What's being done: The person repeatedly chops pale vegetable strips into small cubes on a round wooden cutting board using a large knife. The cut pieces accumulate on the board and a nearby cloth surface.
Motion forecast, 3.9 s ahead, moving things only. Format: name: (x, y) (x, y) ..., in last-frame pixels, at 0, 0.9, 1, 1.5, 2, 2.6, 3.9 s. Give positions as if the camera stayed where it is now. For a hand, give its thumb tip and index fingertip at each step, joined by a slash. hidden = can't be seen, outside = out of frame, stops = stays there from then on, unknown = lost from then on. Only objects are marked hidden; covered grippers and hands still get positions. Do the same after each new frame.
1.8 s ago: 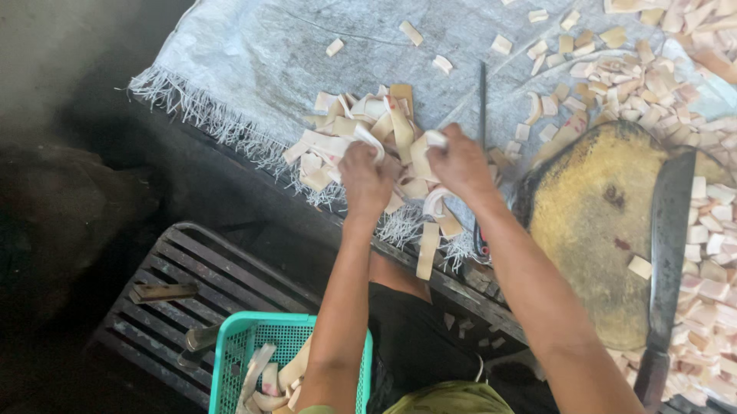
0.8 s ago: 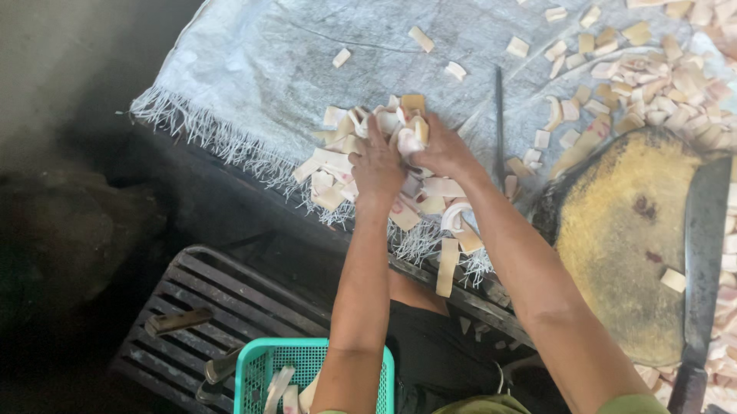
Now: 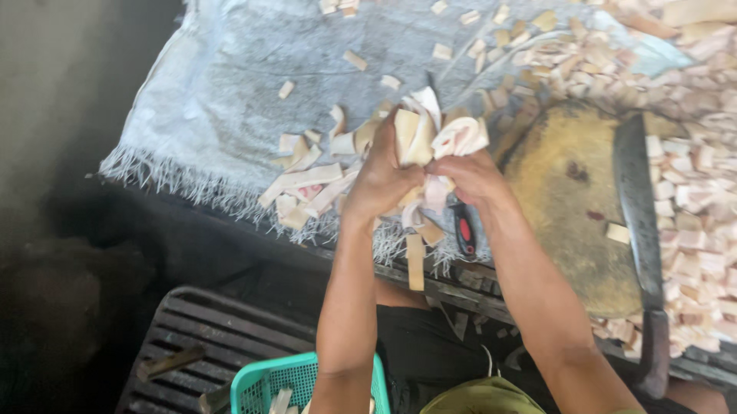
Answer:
large machete-like knife: (645, 247) (645, 247) (632, 243) (613, 247) (706, 234) outside outside
honing steel with red and black handle: (454, 190) (454, 190) (454, 190) (453, 175) (443, 200) (689, 376) outside
bunch of pale strips: (432, 144) (589, 216) (588, 223) stops
left hand: (420, 170)/(400, 104) (551, 206)/(555, 180) (528, 202)/(523, 187) (481, 224)/(456, 212) (446, 279)/(426, 251) outside/(608, 397) outside
right hand: (430, 166)/(432, 138) (614, 254)/(633, 224) (664, 272)/(688, 250) (641, 339)/(636, 328) (651, 366)/(665, 369) (661, 392)/(666, 390) outside

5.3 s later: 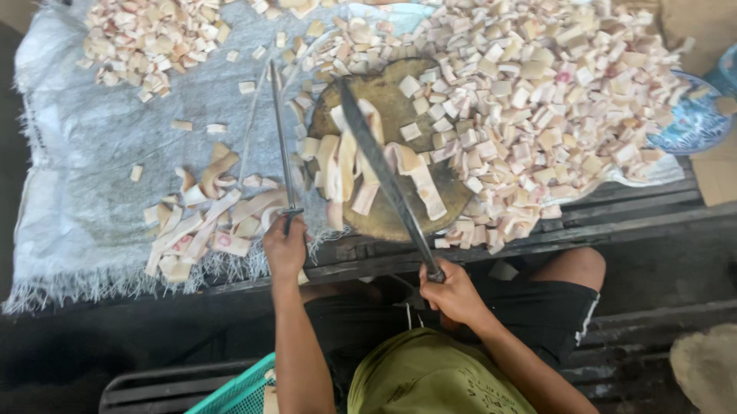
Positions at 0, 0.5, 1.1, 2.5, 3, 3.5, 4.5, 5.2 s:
large machete-like knife: (393, 193) (448, 163) (485, 187) (527, 84) (485, 169) (479, 176) (484, 178) (488, 183)
honing steel with red and black handle: (286, 167) (304, 172) stops
long pale strip: (425, 184) (425, 184) (425, 184) (449, 183) (448, 191) (450, 194) (454, 196) (459, 193)
flat pale strip: hidden hidden (411, 131) (389, 166) stops
left hand: (297, 219)/(301, 223) (337, 192)/(337, 175) (416, 133)/(410, 113) (435, 190)/(440, 174) (432, 214)/(431, 189) (428, 212)/(429, 192) (436, 213)/(432, 197) (436, 210)/(429, 174)
right hand: (425, 287)/(424, 280) (462, 245)/(459, 238) (501, 254)/(503, 243) (546, 139)/(550, 107) (501, 240)/(510, 205) (505, 260)/(508, 223) (508, 267)/(516, 230) (516, 264)/(525, 228)

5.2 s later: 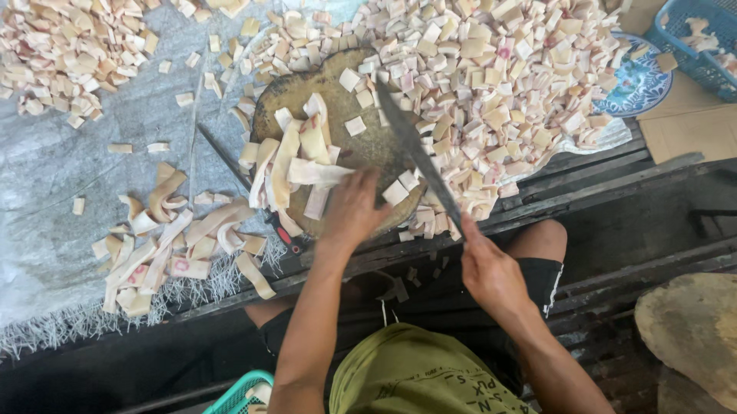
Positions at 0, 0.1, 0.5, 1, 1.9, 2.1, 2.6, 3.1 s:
large machete-like knife: (428, 173) (447, 144) (425, 180) (435, 158) (406, 189) (431, 149) stops
flat pale strip: (321, 174) (328, 173) (338, 184) (383, 195) (371, 199) (371, 202) stops
left hand: (386, 205)/(373, 170) (360, 200)/(348, 159) (327, 187)/(327, 179) (384, 208)/(375, 194) (346, 227)/(355, 208) (351, 225)/(360, 208) (358, 221)/(366, 203) (365, 219)/(373, 202)
right hand: (468, 250)/(469, 214) (481, 251)/(492, 220) (463, 261)/(465, 225) (469, 238)/(473, 201) (448, 257)/(440, 218) (475, 248)/(478, 208) (467, 243)/(471, 211) (470, 248)/(475, 217)

